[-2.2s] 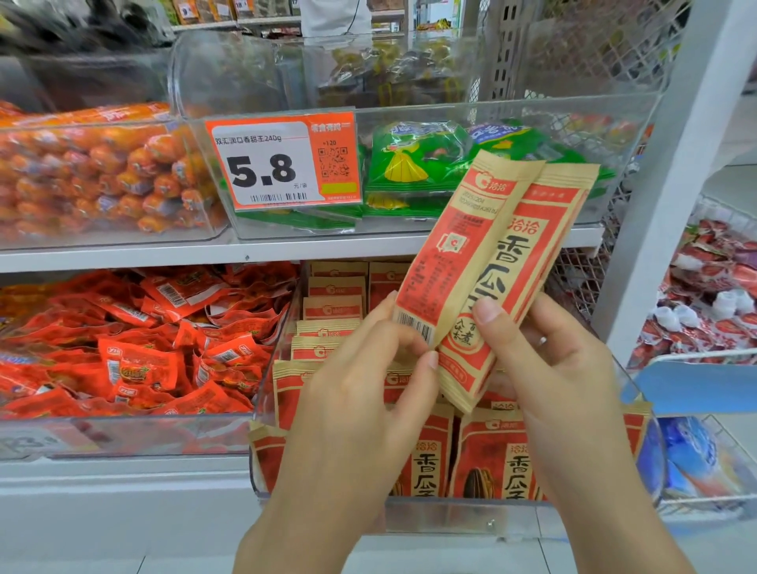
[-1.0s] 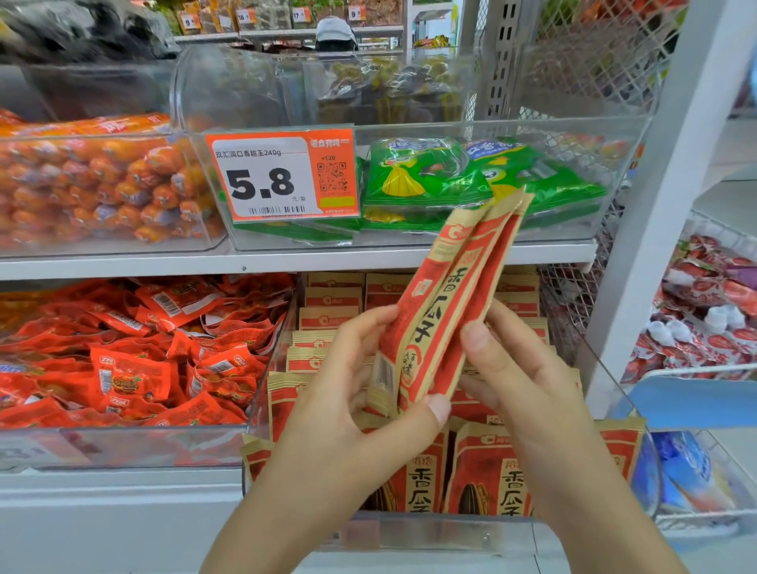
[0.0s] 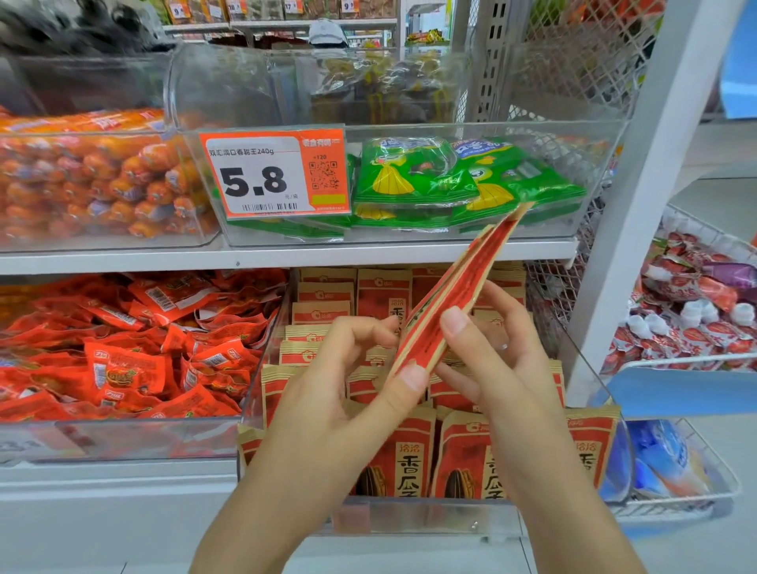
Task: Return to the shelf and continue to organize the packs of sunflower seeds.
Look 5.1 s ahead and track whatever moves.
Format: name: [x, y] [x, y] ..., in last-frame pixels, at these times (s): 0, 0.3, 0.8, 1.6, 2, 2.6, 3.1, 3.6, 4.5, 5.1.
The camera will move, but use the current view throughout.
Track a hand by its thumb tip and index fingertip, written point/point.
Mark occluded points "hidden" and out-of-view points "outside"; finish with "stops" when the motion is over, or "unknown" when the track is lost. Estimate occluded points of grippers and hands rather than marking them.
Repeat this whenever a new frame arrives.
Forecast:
red and tan sunflower seed pack: [455, 296] [429, 324] [443, 331] [418, 261] [398, 263] [405, 306] [386, 304] [386, 312] [387, 319] [387, 319]
red and tan sunflower seed pack: hidden hidden hidden hidden hidden [381, 343] [381, 343] [381, 343] [377, 330] [359, 249]
left hand: [441, 380]/[423, 348] [416, 388]/[429, 324] [418, 390]/[441, 332] [363, 312]/[373, 280] [342, 293]/[347, 261] [366, 352]/[366, 312] [363, 356]/[366, 312] [365, 357]/[365, 311] [353, 348]/[352, 334] [346, 316]/[338, 268]
right hand: [448, 331]/[464, 269] [466, 317]/[473, 261] [493, 277]/[504, 256] [431, 345]/[423, 301] [398, 278]/[400, 290] [417, 304]/[406, 301] [398, 302]/[420, 323] [406, 297]/[407, 300] [386, 318]/[384, 329] [407, 171]/[392, 195]

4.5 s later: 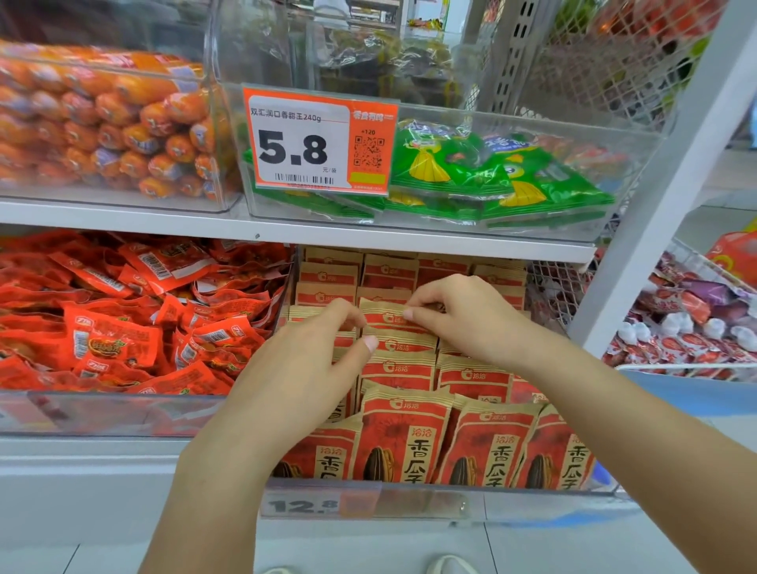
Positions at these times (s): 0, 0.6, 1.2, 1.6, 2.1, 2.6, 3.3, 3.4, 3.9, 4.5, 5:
red and tan sunflower seed pack: [386, 295] [386, 295] [386, 295] [386, 295] [386, 295] [392, 346] [390, 326] [390, 325] hidden hidden hidden
red and tan sunflower seed pack: [394, 317] [418, 233] [586, 312] [587, 308] [635, 299] [621, 297] [604, 293] [599, 294] [527, 335] [459, 329] [496, 325]
left hand: [377, 334]/[372, 319] [383, 300]/[373, 250] [401, 285]/[422, 284] [398, 320]/[394, 297] [453, 366]/[405, 379] [393, 331]/[389, 289] [387, 300]/[373, 271] [389, 304]/[372, 268] [512, 291]/[501, 286] [420, 301]/[414, 262] [406, 308]/[452, 281]
right hand: [401, 306]/[397, 317] [482, 158]/[461, 180] [595, 287]/[581, 289] [585, 284]/[571, 283] [629, 280]/[610, 271] [617, 276]/[602, 268] [600, 273]/[581, 267] [595, 274]/[580, 269] [527, 300]/[512, 298] [486, 350]/[450, 316] [541, 294]/[473, 279]

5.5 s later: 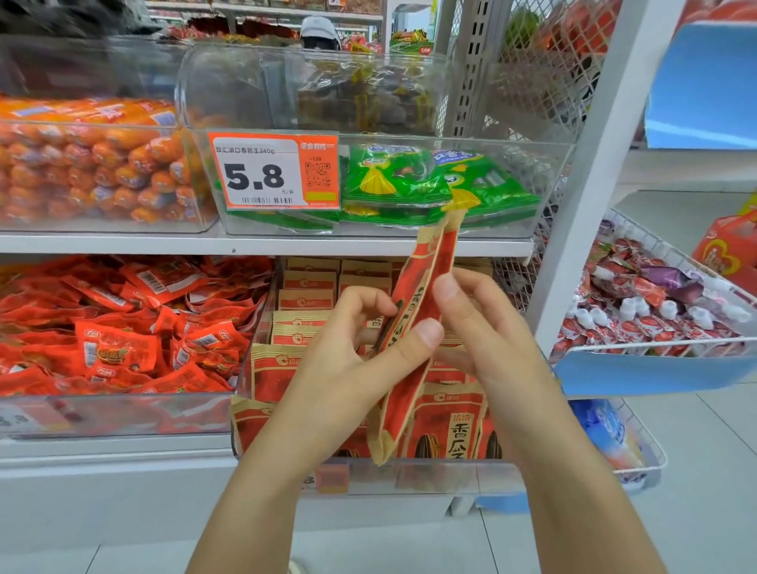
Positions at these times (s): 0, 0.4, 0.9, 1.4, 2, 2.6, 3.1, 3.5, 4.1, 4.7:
red and tan sunflower seed pack: [414, 331] [419, 336] [468, 317] [462, 269] [481, 263] [465, 263] [430, 292] [456, 359] [419, 369] [426, 365]
left hand: [432, 331]/[405, 314] [426, 316]/[423, 328] [449, 404]/[415, 362] [418, 339]/[413, 330] [411, 334]/[423, 356] [462, 348]/[443, 278] [414, 321]/[418, 294] [437, 329]/[409, 283] [406, 283]/[382, 315] [402, 284]/[402, 296]
right hand: [431, 272]/[418, 273] [452, 272]/[437, 278] [493, 250]/[479, 267] [450, 277]/[463, 230] [471, 281]/[478, 235] [447, 273]/[514, 225] [445, 314]/[439, 283] [480, 276]/[460, 281] [429, 302]/[404, 294] [445, 290]/[418, 285]

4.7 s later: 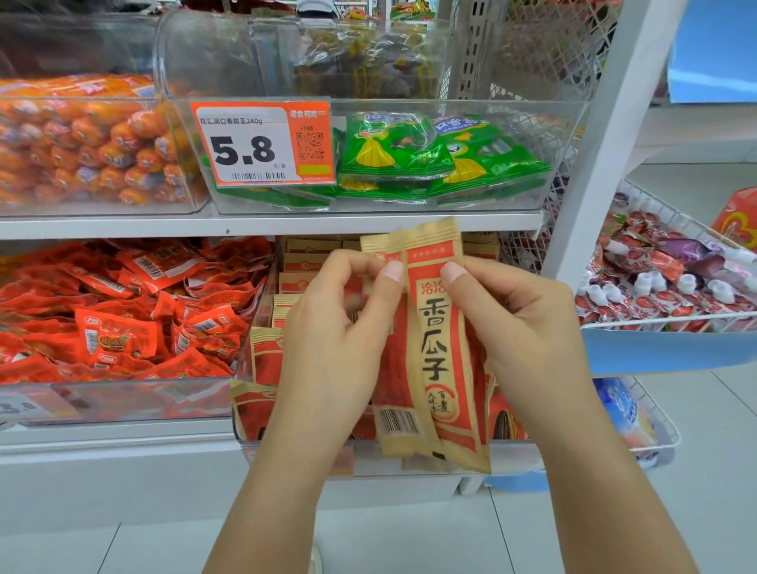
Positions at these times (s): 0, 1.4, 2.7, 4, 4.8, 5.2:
red and tan sunflower seed pack: [428, 343] [497, 242] [511, 229] [474, 288] [415, 232] [391, 247]
left hand: [401, 258]/[401, 271] [417, 294]/[422, 303] [457, 316]/[451, 332] [490, 357]/[503, 276] [449, 291]/[427, 232] [380, 266]/[389, 252]
right hand: [447, 263]/[418, 258] [461, 269]/[479, 243] [477, 254]/[494, 231] [496, 247]/[508, 182] [472, 275]/[456, 241] [449, 301]/[431, 277]

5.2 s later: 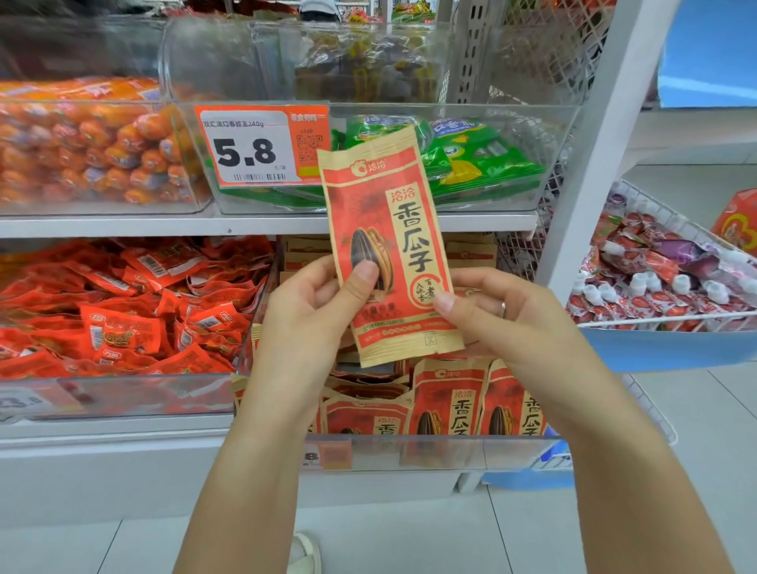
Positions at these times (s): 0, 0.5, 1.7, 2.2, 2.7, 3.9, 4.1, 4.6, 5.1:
red and tan sunflower seed pack: [388, 246] [420, 285] [358, 284] [352, 306] [361, 327] [349, 289] stops
red and tan sunflower seed pack: hidden hidden [362, 379] [362, 379] [362, 379] [356, 363] [359, 354] [436, 269] [443, 273]
left hand: [377, 265]/[386, 252] [392, 278]/[417, 290] [330, 318]/[318, 305] [328, 319]/[316, 306] [329, 316]/[316, 303] [324, 316]/[313, 298] [326, 314]/[319, 302] [393, 314]/[395, 285] [415, 294]/[429, 284]
right hand: [443, 299]/[427, 276] [432, 289]/[431, 279] [369, 271]/[363, 277] [358, 292]/[362, 286] [397, 296]/[372, 281] [371, 339]/[357, 337] [363, 322]/[358, 322] [473, 221]/[502, 195] [469, 279]/[450, 266]

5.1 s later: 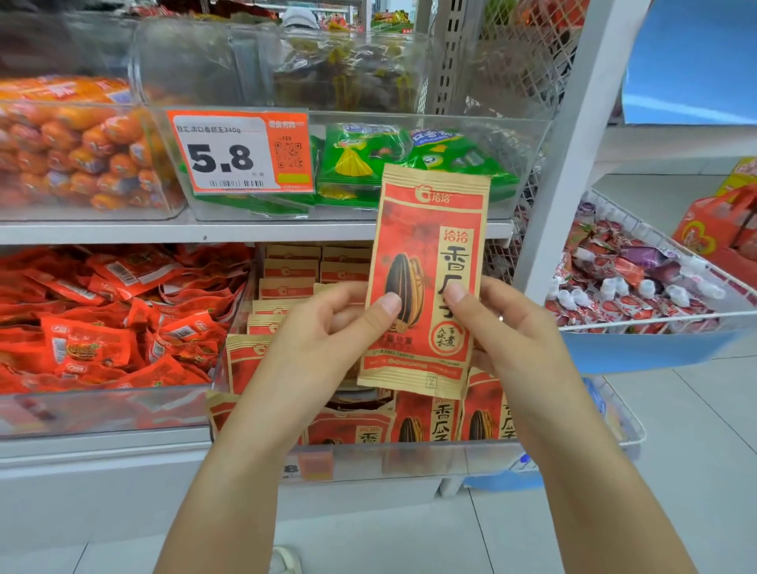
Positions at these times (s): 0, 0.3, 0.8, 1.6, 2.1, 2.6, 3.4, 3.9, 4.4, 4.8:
red and tan sunflower seed pack: [423, 282] [406, 282] [384, 274] [405, 335] [428, 329] [447, 320] [456, 213] [475, 209] [464, 224] [444, 230]
left hand: [396, 303]/[409, 292] [379, 297]/[394, 293] [362, 295]/[338, 264] [416, 317]/[402, 308] [439, 309]/[429, 315] [445, 356]/[411, 259] [422, 301]/[388, 263] [421, 305]/[432, 309] [393, 297]/[414, 311] [433, 331]/[421, 266]
right hand: [449, 287]/[430, 274] [444, 275]/[414, 271] [418, 281]/[386, 270] [440, 258]/[423, 259] [467, 255]/[450, 269] [485, 243]/[448, 245] [448, 266]/[452, 248] [457, 260]/[467, 270] [453, 263]/[452, 268] [412, 272]/[478, 224]

